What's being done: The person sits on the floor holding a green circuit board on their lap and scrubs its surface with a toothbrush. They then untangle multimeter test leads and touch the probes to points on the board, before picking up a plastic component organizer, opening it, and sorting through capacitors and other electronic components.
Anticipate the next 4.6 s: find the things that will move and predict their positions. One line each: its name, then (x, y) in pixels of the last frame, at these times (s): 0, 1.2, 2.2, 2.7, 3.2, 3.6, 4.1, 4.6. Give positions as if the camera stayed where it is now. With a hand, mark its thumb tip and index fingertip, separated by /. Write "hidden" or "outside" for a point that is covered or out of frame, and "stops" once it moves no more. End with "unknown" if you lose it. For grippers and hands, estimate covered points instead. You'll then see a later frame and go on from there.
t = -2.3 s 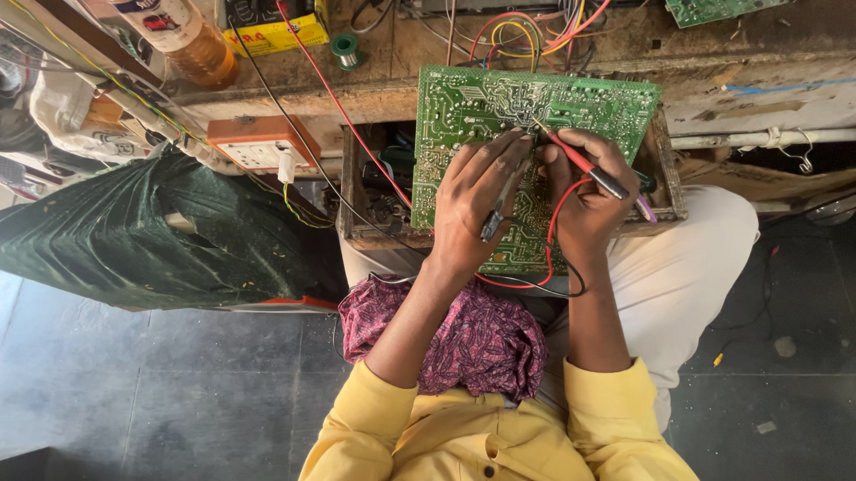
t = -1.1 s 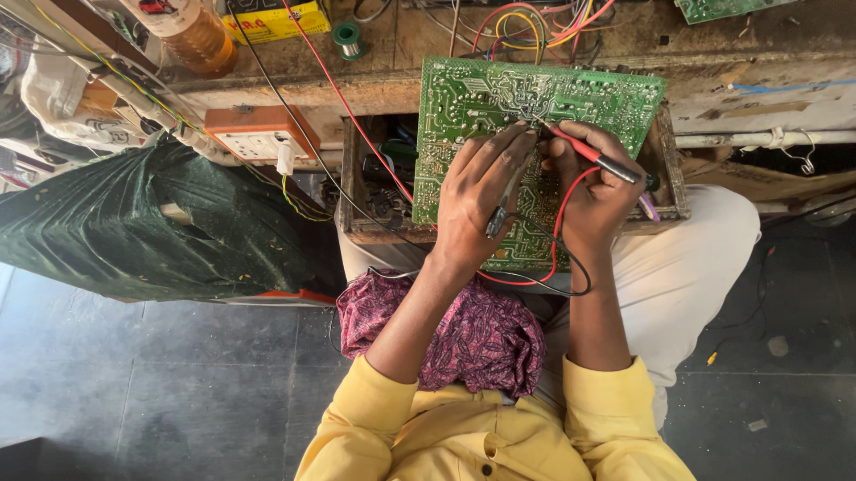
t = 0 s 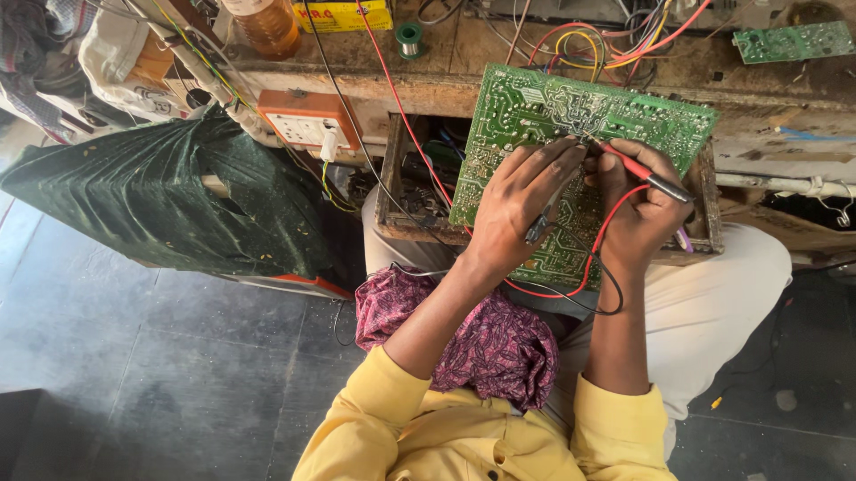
red multimeter probe: (645, 174) (648, 173) (645, 174) (646, 177) (642, 184) (635, 186) (629, 183) (629, 181)
black multimeter probe: (550, 207) (550, 205) (548, 207) (547, 204) (539, 201) stops
left hand: (557, 198)/(581, 143) (559, 196)/(580, 143) (554, 200)/(580, 144) (553, 206)/(577, 156) (554, 184)/(569, 142) (556, 175)/(567, 137) stops

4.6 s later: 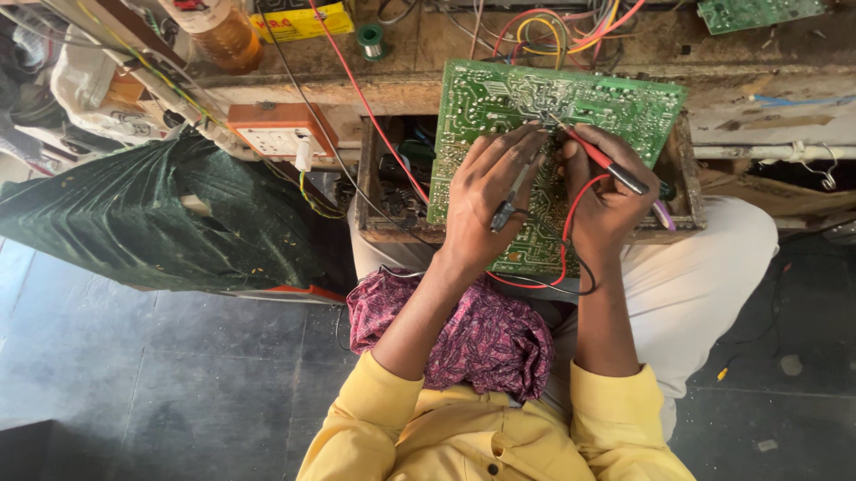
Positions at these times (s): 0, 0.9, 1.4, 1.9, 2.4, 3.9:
black multimeter probe: (515, 191) (524, 186) (510, 188) (504, 190) (504, 190) (480, 206)
left hand: (535, 161)/(542, 128) (537, 168)/(547, 132) (534, 159)/(541, 129) (527, 163)/(535, 132) (525, 163)/(534, 133) (506, 171)/(505, 146)

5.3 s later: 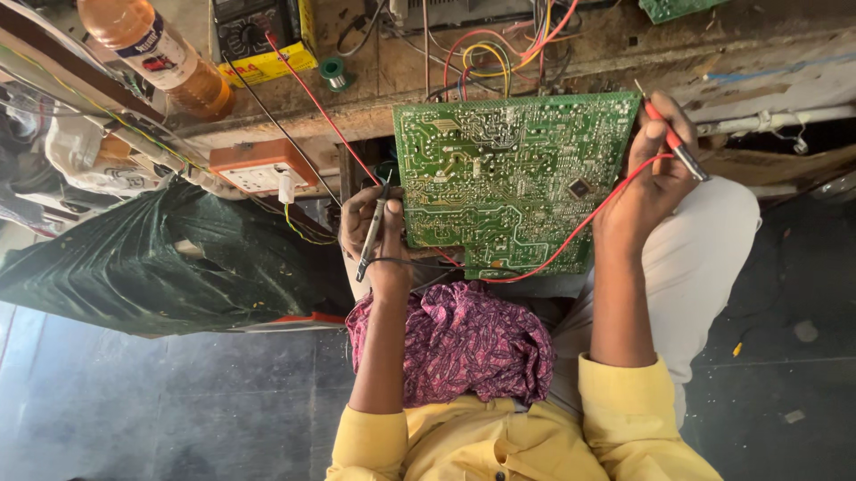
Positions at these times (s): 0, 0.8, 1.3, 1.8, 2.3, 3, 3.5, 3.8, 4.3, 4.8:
red multimeter probe: (673, 140) (666, 141) (668, 150) (583, 183) (550, 190) (535, 184) stops
right hand: (655, 126)/(659, 103) (644, 125)/(656, 103) (656, 130)/(667, 107) (559, 156)/(570, 138) (522, 161)/(530, 150) (505, 158)/(515, 141) stops

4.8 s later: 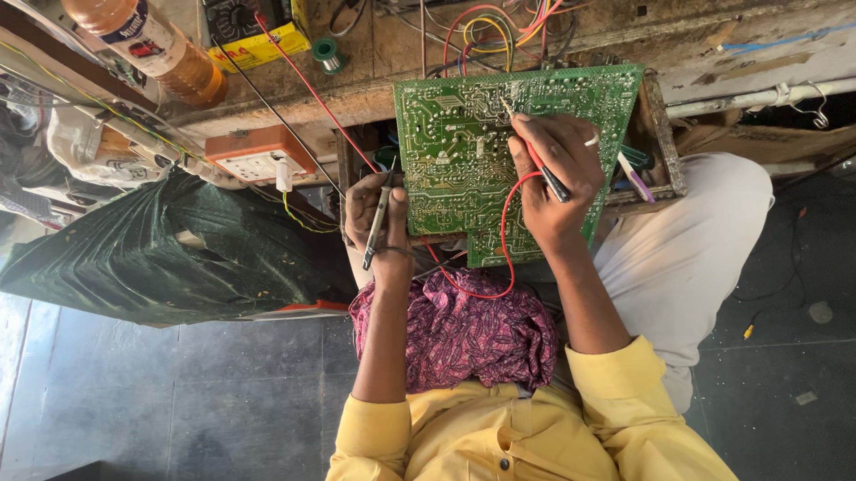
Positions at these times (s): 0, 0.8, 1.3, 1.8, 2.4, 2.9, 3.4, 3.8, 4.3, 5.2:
black multimeter probe: (379, 219) (378, 219) (373, 216) (400, 68) (412, 72) (412, 73) (413, 72) (411, 73) (299, 192) (349, 233)
left hand: (400, 190)/(385, 179) (401, 190)/(383, 178) (393, 185)/(379, 174) (455, 54)/(446, 42) (464, 65)/(464, 61) (465, 67)/(467, 61) (465, 68)/(465, 60) (464, 63)/(465, 54) (293, 148)/(298, 119) (355, 196)/(352, 180)
right hand: (510, 137)/(516, 117) (516, 136)/(523, 121) (516, 136)/(523, 120) (518, 136)/(528, 120) (515, 137)/(524, 121) (515, 137)/(524, 122) (514, 137)/(525, 121) (514, 136)/(523, 121) (517, 139)/(531, 126) (516, 147)/(527, 139)

